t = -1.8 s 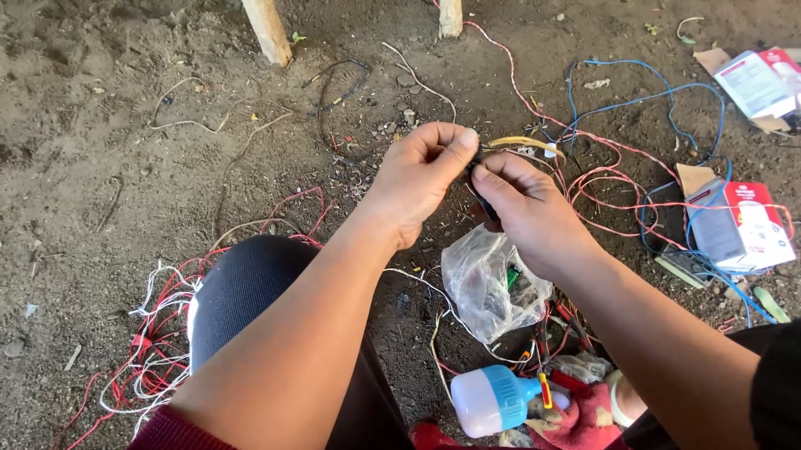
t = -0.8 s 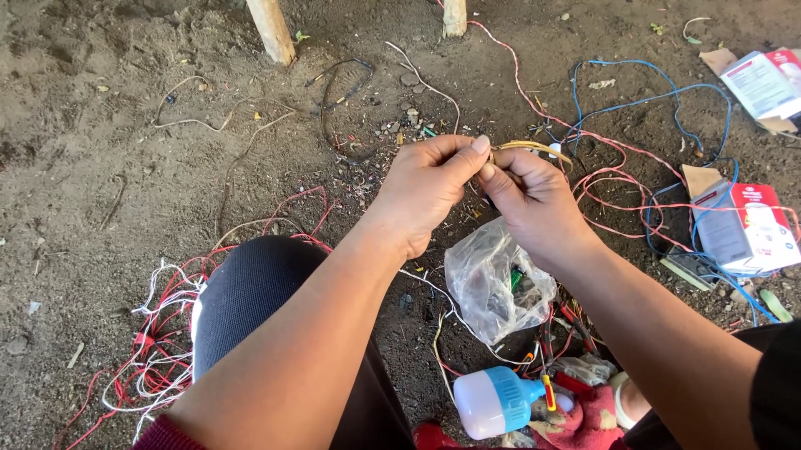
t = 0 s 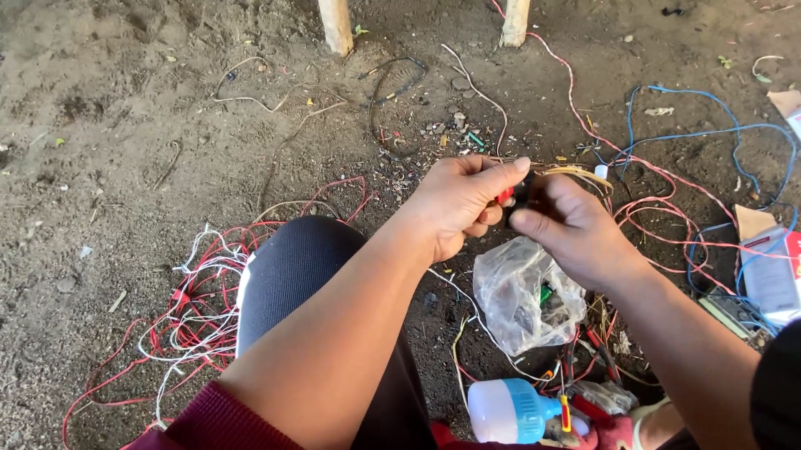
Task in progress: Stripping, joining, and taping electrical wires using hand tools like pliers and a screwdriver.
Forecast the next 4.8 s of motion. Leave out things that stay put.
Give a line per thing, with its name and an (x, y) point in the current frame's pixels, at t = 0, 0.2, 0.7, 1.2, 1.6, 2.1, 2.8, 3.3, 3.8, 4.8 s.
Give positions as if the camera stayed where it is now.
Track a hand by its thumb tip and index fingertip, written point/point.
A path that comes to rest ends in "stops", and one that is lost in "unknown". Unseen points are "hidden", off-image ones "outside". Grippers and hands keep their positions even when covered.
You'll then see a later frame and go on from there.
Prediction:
black electrical tape roll: (524, 191) (532, 193) (538, 180) (538, 178) (536, 169) (565, 205) (577, 221) (579, 192) (566, 197) (569, 181)
red and black connector with yellow wire: (509, 195) (515, 198) (525, 207) (525, 215) (526, 213) (577, 238) (580, 249) (573, 228) (551, 227) (529, 188)
left hand: (528, 159)/(508, 181) (537, 162)/(512, 187) (546, 179)/(523, 196) (551, 190)/(528, 197) (549, 186)/(547, 180) (565, 246)/(577, 208) (577, 253)/(565, 233) (574, 247)/(546, 232) (544, 230)/(535, 232) (519, 189)/(528, 208)
right hand: (510, 215)/(518, 198) (504, 213)/(514, 207) (529, 197)/(538, 157) (532, 205)/(549, 151) (526, 220)/(532, 166) (606, 163)/(601, 163) (579, 189)/(564, 177) (585, 174)/(590, 148) (568, 189)/(574, 161) (572, 172)/(589, 159)

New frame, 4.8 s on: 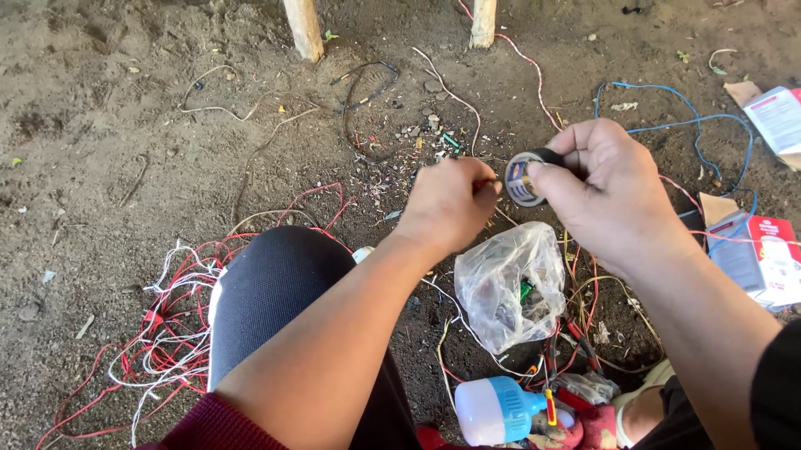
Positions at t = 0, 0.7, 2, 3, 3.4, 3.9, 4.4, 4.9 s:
black electrical tape roll: (532, 176) (556, 179) (504, 195) (489, 175) (485, 169) (526, 198) (541, 221) (541, 178)
red and black connector with yellow wire: (496, 185) (489, 134) (470, 167) (478, 217) (472, 204) (516, 224) (522, 253) (515, 222)
left hand: (486, 187)/(495, 205) (492, 150)/(494, 142) (468, 145)/(465, 164) (500, 194)/(472, 221) (493, 184)/(475, 189) (511, 230)/(507, 222) (520, 252)/(520, 246) (510, 230)/(513, 224)
right hand: (535, 167)/(549, 153) (563, 183)/(567, 148) (494, 204)/(504, 181) (506, 205)/(490, 187) (504, 210)/(495, 205) (595, 149)/(586, 154) (540, 192)/(516, 216) (534, 163)/(525, 149)

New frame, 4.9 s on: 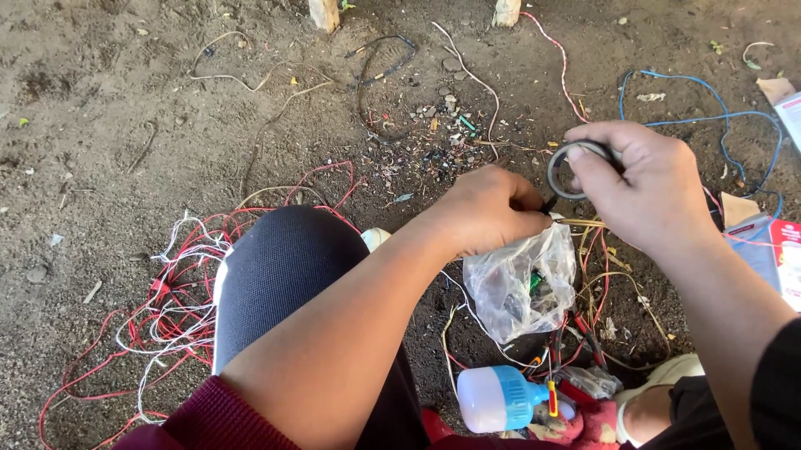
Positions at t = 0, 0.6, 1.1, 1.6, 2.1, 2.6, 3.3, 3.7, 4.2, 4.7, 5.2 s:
black electrical tape roll: (583, 171) (584, 171) (591, 181) (600, 178) (583, 169) (568, 176) (555, 176) (561, 188) (524, 164) (499, 140) (523, 136)
red and black connector with yellow wire: (551, 216) (531, 189) (505, 169) (529, 150) (520, 119) (521, 129) (530, 154) (537, 172) (512, 149) (488, 120) (511, 125)
left hand: (546, 224)/(546, 218) (529, 193)/(526, 207) (512, 176)/(513, 186) (522, 158)/(538, 156) (513, 120)/(527, 113) (514, 115)/(528, 119) (528, 130)/(530, 144) (538, 130)/(526, 163) (518, 115)/(511, 133) (494, 99)/(494, 106) (521, 103)/(524, 104)
right hand: (578, 155)/(568, 139) (579, 154)/(578, 133) (584, 170)/(580, 145) (596, 174)/(596, 139) (582, 187)/(590, 138) (565, 197)/(572, 159) (559, 195)/(574, 159) (542, 194)/(556, 176) (530, 211)/(547, 176) (613, 347)/(616, 362) (580, 370)/(576, 379)

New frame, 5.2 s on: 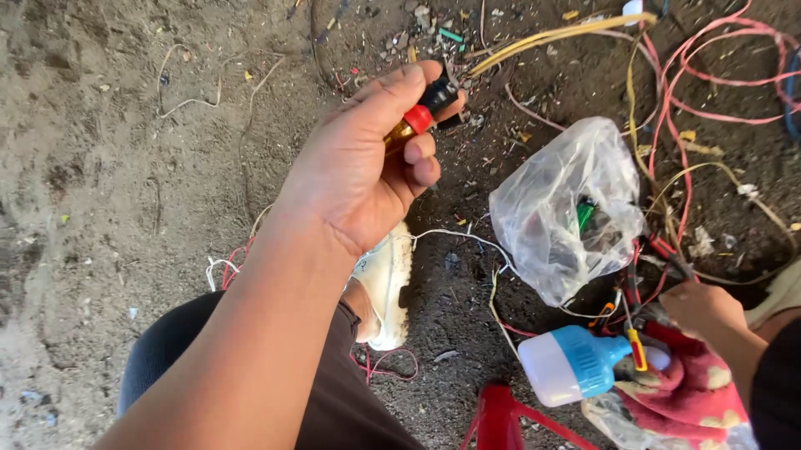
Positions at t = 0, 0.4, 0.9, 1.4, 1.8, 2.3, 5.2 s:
black electrical tape roll: (448, 121) (473, 140) (483, 116) (493, 88) (481, 65) (512, 162) hidden
red and black connector with yellow wire: (423, 112) (455, 127) (477, 145) (483, 143) (487, 150) (489, 256) outside
red and black pliers: (653, 265) (655, 251) (649, 244) (713, 230) outside outside hidden
left hand: (421, 76)/(433, 67) (453, 96)/(470, 90) (477, 109)/(498, 116) (483, 113)/(503, 100) (483, 141)/(505, 65) (502, 298)/(555, 200) unknown
right hand: (668, 296)/(666, 305) (621, 274)/(643, 277) (631, 256)/(650, 281) (714, 235)/(710, 236) outside unknown

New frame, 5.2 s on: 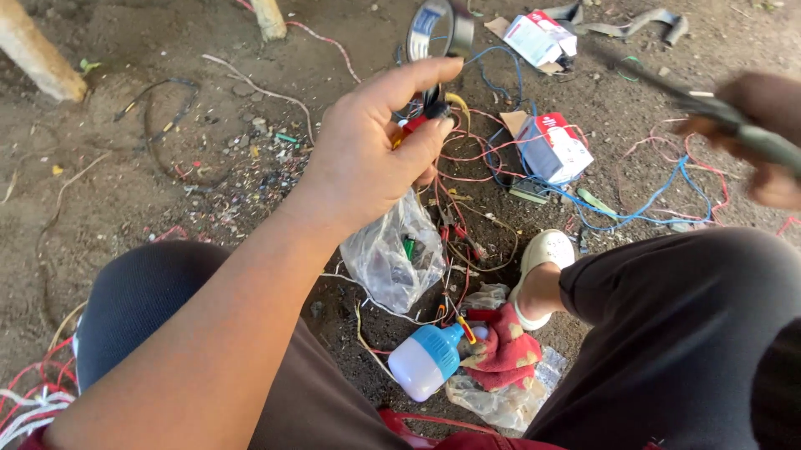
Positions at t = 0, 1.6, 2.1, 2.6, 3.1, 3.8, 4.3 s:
black electrical tape roll: (439, 34) (348, 108) (120, 246) (165, 257) (215, 260) (209, 263) (206, 263)
red and black connector with yellow wire: (422, 119) (334, 178) (153, 317) (176, 325) (218, 328) (214, 332) (210, 332)
knife with grey-green handle: (713, 110) hidden hidden hidden (425, 90) (441, 88) (432, 90)
left hand: (443, 125)/(461, 70) (348, 187)/(334, 102) (164, 332)/(110, 248) (191, 331)/(153, 253) (235, 331)/(198, 257) (229, 334)/(193, 259) (226, 333)/(190, 259)

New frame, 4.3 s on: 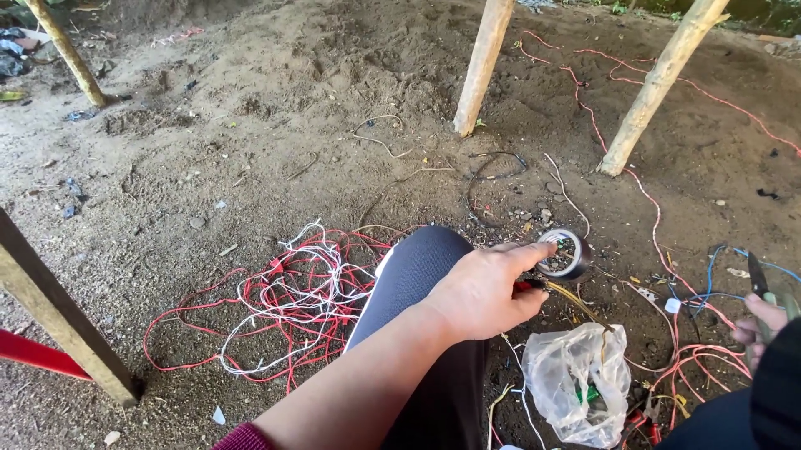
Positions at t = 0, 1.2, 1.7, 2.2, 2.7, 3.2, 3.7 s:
knife with grey-green handle: (763, 297) hidden hidden hidden hidden (766, 340) (781, 347)

